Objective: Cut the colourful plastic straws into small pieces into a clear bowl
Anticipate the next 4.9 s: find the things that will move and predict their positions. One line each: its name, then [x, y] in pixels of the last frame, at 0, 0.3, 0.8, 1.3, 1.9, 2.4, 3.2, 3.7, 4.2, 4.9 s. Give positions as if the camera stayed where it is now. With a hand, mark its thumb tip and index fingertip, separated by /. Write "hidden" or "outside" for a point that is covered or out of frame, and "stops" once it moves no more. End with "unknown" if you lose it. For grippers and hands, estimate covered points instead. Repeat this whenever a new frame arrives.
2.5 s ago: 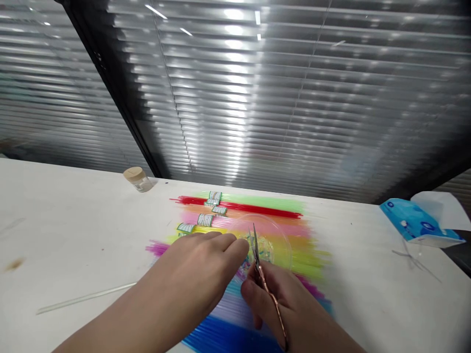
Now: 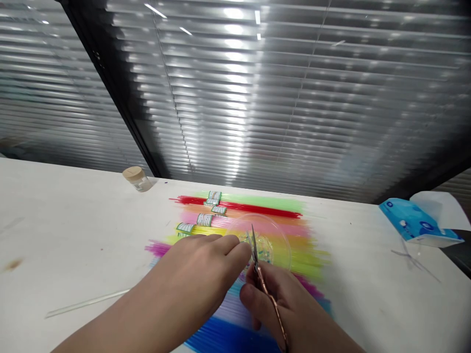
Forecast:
pale translucent plastic straw: [107, 296] [99, 305] [108, 289] [114, 286] [111, 288] [122, 268] [121, 269] [124, 269] [129, 269] [124, 277]
left hand: [221, 265]/[233, 284] [223, 259]/[230, 276] [214, 260]/[223, 275] [213, 259]/[224, 274] [223, 254]/[226, 268] [211, 257]/[223, 272] [205, 256]/[221, 269] [208, 256]/[222, 272] [218, 259]/[227, 276] [215, 257]/[224, 273]
right hand: [227, 290]/[251, 305] [229, 282]/[253, 305] [229, 280]/[255, 303] [227, 292]/[251, 305] [231, 280]/[255, 304] [236, 276]/[259, 304] [230, 280]/[259, 304] [232, 281]/[258, 306] [233, 278]/[257, 307] [231, 277]/[257, 304]

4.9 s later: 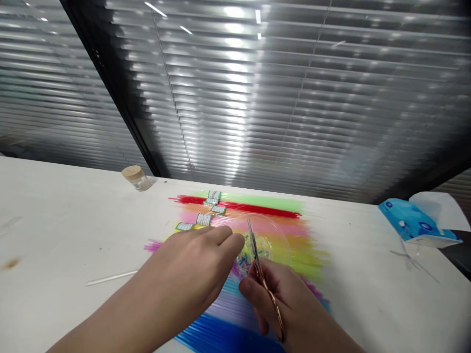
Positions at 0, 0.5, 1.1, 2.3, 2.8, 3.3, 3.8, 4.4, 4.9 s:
pale translucent plastic straw: [121, 276] [126, 274] [127, 276] [126, 284] [120, 289] [128, 276] [126, 276] [127, 273] [134, 273]
left hand: [214, 256]/[223, 272] [213, 261]/[225, 276] [214, 264]/[227, 281] [216, 264]/[229, 279] [217, 261]/[228, 273] [215, 261]/[227, 277] [215, 256]/[223, 273] [212, 257]/[223, 272] [219, 263]/[231, 279]
right hand: [229, 276]/[256, 303] [227, 285]/[252, 305] [227, 280]/[254, 304] [225, 287]/[254, 303] [229, 281]/[253, 302] [231, 282]/[255, 305] [224, 285]/[252, 301] [224, 299]/[254, 307] unknown

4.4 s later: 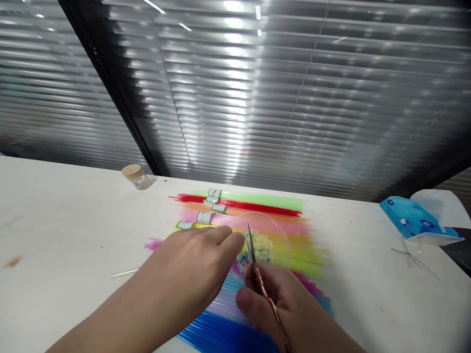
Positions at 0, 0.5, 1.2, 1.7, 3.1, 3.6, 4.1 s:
pale translucent plastic straw: [127, 273] [133, 272] [137, 268] [135, 268] [141, 268] hidden hidden
left hand: [212, 255]/[223, 271] [219, 262]/[231, 278] [212, 257]/[222, 270] [211, 257]/[222, 271] [224, 260]/[230, 280] unknown

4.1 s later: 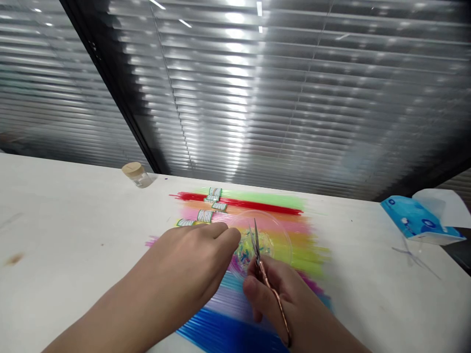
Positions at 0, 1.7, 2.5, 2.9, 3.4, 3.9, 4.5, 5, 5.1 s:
right hand: [234, 278]/[253, 299] [228, 285]/[251, 298] [231, 277]/[256, 296] [233, 270]/[257, 297] [226, 282]/[251, 297] [227, 285]/[250, 297] [229, 270]/[253, 292] stops

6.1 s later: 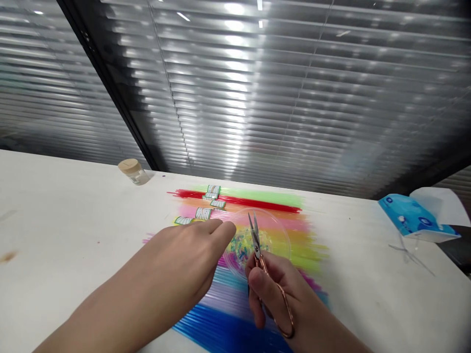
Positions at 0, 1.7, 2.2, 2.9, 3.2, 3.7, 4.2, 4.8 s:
left hand: [201, 250]/[221, 257] [204, 248]/[217, 260] [204, 249]/[220, 260] [207, 247]/[226, 251] [199, 250]/[220, 258] [197, 249]/[225, 255] [196, 251]/[223, 259] [200, 252]/[231, 252]
right hand: [245, 264]/[252, 296] [228, 267]/[252, 287] [228, 269]/[250, 290] [234, 260]/[251, 286] [233, 259]/[251, 283] [232, 260]/[251, 283] [231, 260]/[252, 288] [237, 260]/[257, 286]

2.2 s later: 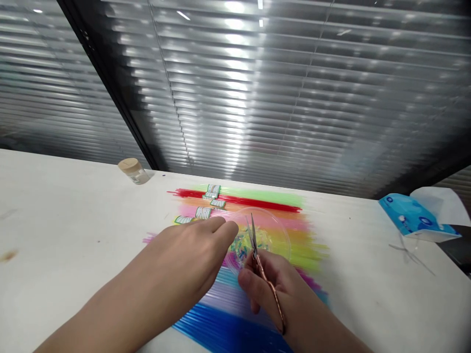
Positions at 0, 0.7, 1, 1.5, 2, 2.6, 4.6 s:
left hand: [204, 249]/[220, 259] [207, 246]/[227, 250] [200, 249]/[220, 257] [198, 248]/[225, 254] [196, 250]/[223, 258] [200, 251]/[232, 252] [209, 257]/[227, 263]
right hand: [228, 269]/[251, 289] [235, 260]/[252, 285] [234, 258]/[251, 282] [232, 260]/[252, 283] [231, 259]/[252, 288] [238, 259]/[258, 285] [231, 271]/[252, 290]

